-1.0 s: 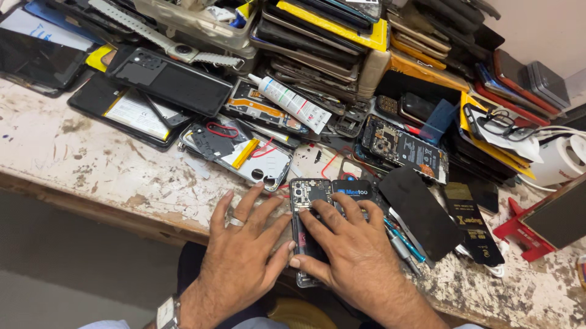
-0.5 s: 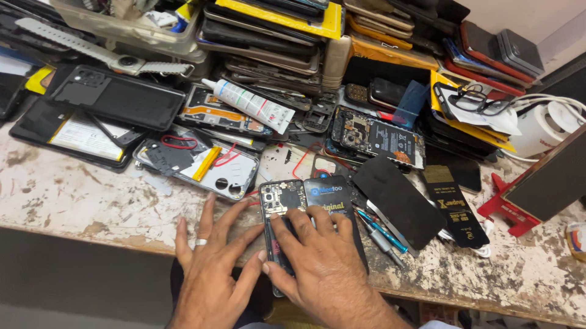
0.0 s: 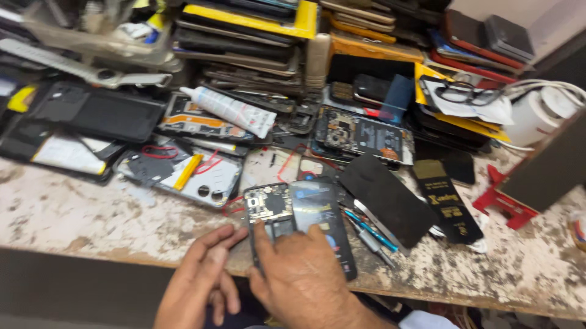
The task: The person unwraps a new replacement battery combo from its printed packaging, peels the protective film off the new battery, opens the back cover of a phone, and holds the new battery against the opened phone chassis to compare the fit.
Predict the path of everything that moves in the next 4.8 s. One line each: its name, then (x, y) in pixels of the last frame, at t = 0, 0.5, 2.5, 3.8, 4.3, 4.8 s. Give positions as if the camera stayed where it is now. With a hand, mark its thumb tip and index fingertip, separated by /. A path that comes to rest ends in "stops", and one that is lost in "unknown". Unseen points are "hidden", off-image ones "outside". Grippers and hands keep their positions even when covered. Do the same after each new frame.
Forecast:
opened phone chassis with exposed circuit board: (275, 232) (274, 231) (260, 229) (266, 231) (267, 228) (275, 240)
left hand: (215, 254)/(228, 232) (214, 248)/(226, 229) (187, 251)/(200, 236) (199, 253)/(212, 234) (203, 253)/(212, 235) (221, 256)/(227, 236)
right hand: (252, 276)/(261, 225) (250, 275)/(259, 224) (243, 272)/(245, 233) (244, 276)/(249, 230) (243, 276)/(251, 228) (349, 226)/(355, 226)

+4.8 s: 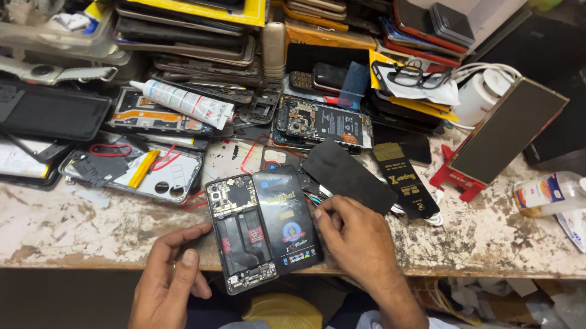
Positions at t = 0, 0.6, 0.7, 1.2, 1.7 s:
left hand: (189, 254)/(195, 233) (208, 256)/(207, 229) (208, 256)/(207, 230) (143, 245)/(153, 231) (64, 209)/(85, 236)
right hand: (317, 212)/(324, 212) (316, 205)/(324, 205) (316, 205)/(326, 205) (421, 214)/(426, 211) (453, 213)/(464, 217)

